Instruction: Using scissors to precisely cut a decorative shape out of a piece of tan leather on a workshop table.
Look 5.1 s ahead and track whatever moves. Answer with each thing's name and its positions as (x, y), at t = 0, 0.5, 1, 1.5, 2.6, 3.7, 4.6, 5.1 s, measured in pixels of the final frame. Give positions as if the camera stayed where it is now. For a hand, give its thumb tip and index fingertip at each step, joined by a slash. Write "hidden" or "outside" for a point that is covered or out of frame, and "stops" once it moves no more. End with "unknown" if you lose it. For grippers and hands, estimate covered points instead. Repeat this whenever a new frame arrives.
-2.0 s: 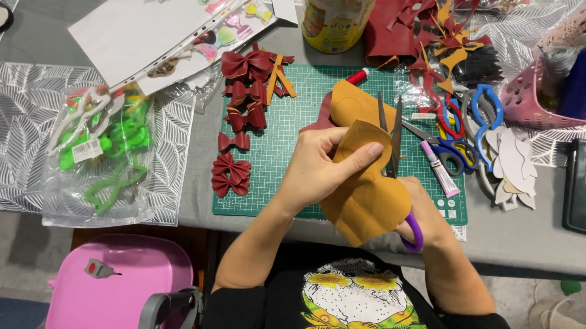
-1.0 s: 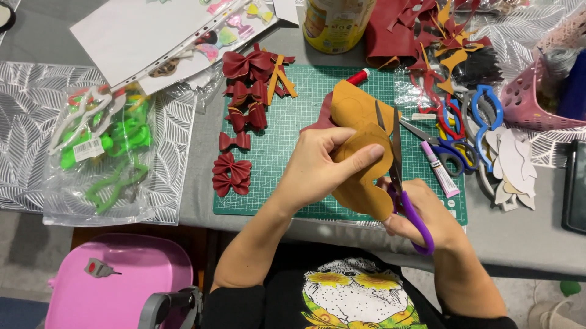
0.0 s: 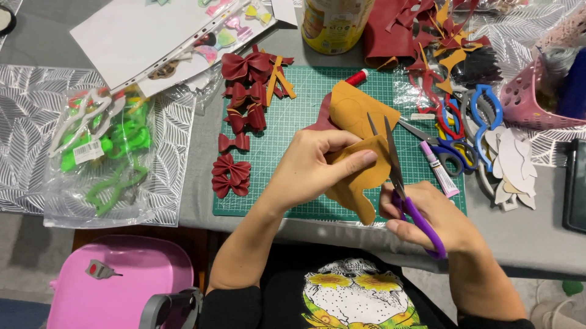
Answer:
purple-handled scissors: (397, 186) (400, 186) (401, 186) (404, 184) (409, 190) (402, 168) (407, 181) (409, 182)
tan leather piece with traced outlines: (361, 175) (355, 181) (354, 183) (347, 187) (344, 189) (367, 199) (334, 180) (332, 179)
left hand: (376, 153)/(374, 158) (377, 160)/(374, 165) (371, 163)/(369, 166) (376, 165)/(373, 167) (374, 170)/(370, 170) (391, 156)/(394, 164) (374, 144)/(374, 148) (376, 148)/(374, 153)
right hand: (385, 225)/(396, 224) (386, 226)/(396, 223) (393, 228)/(409, 222) (396, 224)/(407, 218) (401, 229)/(422, 223) (368, 211)/(374, 208) (394, 220)/(403, 213) (397, 219)/(418, 213)

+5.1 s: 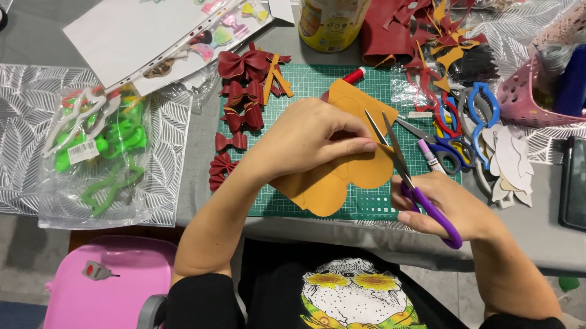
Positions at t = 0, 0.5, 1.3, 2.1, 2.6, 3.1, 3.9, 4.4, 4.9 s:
purple-handled scissors: (407, 180) (419, 169) (399, 132) (419, 122) (428, 134) (399, 201) (388, 184) stops
tan leather piece with traced outlines: (330, 178) (321, 186) (298, 213) (362, 156) (362, 145) (359, 114) (371, 116) stops
left hand: (374, 146)/(372, 151) (361, 155)/(358, 160) (317, 186)/(321, 187) (380, 210)/(355, 203) (368, 164)/(357, 143) (366, 148)/(361, 123) (372, 153)/(366, 131) (374, 156)/(367, 135) (376, 157)/(368, 136)
right hand: (395, 217)/(416, 212) (397, 198)/(417, 205) (379, 139)/(385, 138) (377, 155)/(403, 149) (382, 158)/(406, 161) (389, 234)/(385, 224) (373, 224)/(376, 207) (375, 225)/(379, 209) (374, 224)/(384, 211)

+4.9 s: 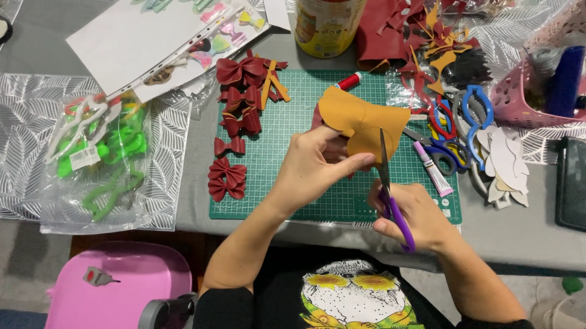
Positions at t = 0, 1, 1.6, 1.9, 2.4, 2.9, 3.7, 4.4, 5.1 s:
tan leather piece with traced outlines: (365, 122) (355, 125) (347, 124) (346, 123) (348, 122) (348, 120) (351, 120) (359, 110) (357, 116)
left hand: (368, 159)/(361, 139) (379, 152)/(372, 147) (380, 161)/(371, 165) (378, 157)/(368, 152) (381, 151)/(370, 145) (378, 154)/(368, 142) (377, 156)/(366, 141) (379, 159)/(365, 138) (373, 161)/(359, 138)
right hand: (369, 225)/(379, 213) (374, 223)/(366, 214) (372, 223)/(356, 208) (367, 221)/(360, 212) (366, 221)/(362, 211) (369, 220)/(365, 212) (372, 223)/(366, 212) (375, 229)/(366, 212) (372, 223)/(377, 219)

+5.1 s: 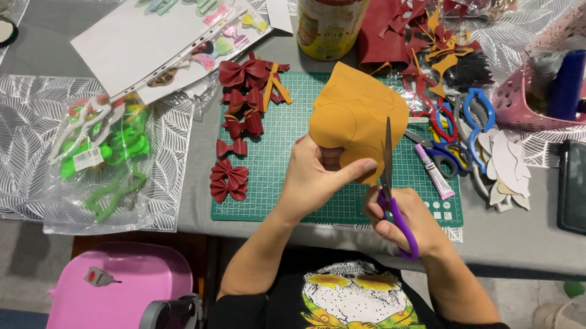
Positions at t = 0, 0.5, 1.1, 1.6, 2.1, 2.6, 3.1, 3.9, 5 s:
tan leather piece with traced outlines: (358, 119) (358, 119) (358, 127) (358, 130) (359, 135) (364, 141) (367, 144) (370, 150) (370, 154)
left hand: (374, 164)/(360, 140) (374, 158)/(354, 135) (369, 166)/(354, 133) (364, 166)/(355, 136) (360, 172)/(358, 136) (362, 163)/(361, 102) (362, 170)/(364, 103) (368, 176)/(379, 109) (366, 184)/(382, 111)
right hand: (372, 225)/(378, 221) (376, 228)/(371, 217) (377, 230)/(383, 228) (380, 230)/(372, 220) (375, 229)/(381, 226) (373, 231)/(369, 218) (378, 234)/(384, 225) (387, 237)/(389, 223) (392, 239)/(402, 223)

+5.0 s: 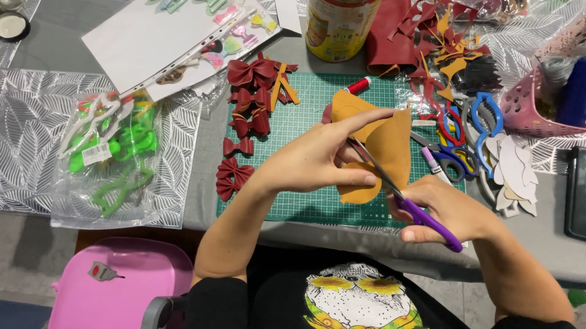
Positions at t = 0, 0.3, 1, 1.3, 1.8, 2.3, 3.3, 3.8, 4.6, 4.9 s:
purple-handled scissors: (396, 192) (397, 192) (398, 190) (391, 200) (375, 202) (379, 204) (376, 202) (376, 202) (377, 203) (388, 197)
tan leather piece with traced outlines: (380, 154) (378, 155) (376, 153) (366, 170) (359, 164) (356, 161) (377, 162) (381, 159) (395, 153) (411, 133)
left hand: (375, 184)/(392, 111) (376, 186)/(390, 110) (381, 182)/(383, 102) (373, 173)/(359, 127) (361, 157)/(358, 161) (353, 157)/(363, 146) (368, 169)/(367, 172) (365, 171)/(365, 175) (375, 152)/(371, 151) (376, 150)/(369, 159)
right hand: (399, 240)/(409, 224) (401, 241)/(413, 225) (395, 235)/(411, 226) (382, 237)/(395, 242) (359, 234)/(375, 237) (369, 241)/(376, 238) (342, 227)/(347, 223) (347, 221)/(357, 225) (351, 224)/(362, 228) (358, 224)/(363, 224)

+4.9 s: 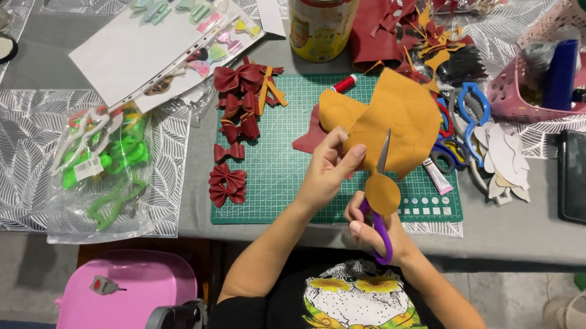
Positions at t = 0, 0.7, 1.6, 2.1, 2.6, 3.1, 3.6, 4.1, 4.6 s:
tan leather piece with traced outlines: (394, 130) (379, 127) (379, 128) (380, 129) (383, 133) (382, 135) (383, 140) (380, 144) (379, 154)
left hand: (361, 149)/(355, 158) (358, 161)/(360, 153) (362, 162)/(363, 156) (367, 160)/(367, 167) (371, 164)/(372, 167) (371, 164)/(372, 165) (371, 159)/(372, 162) stops

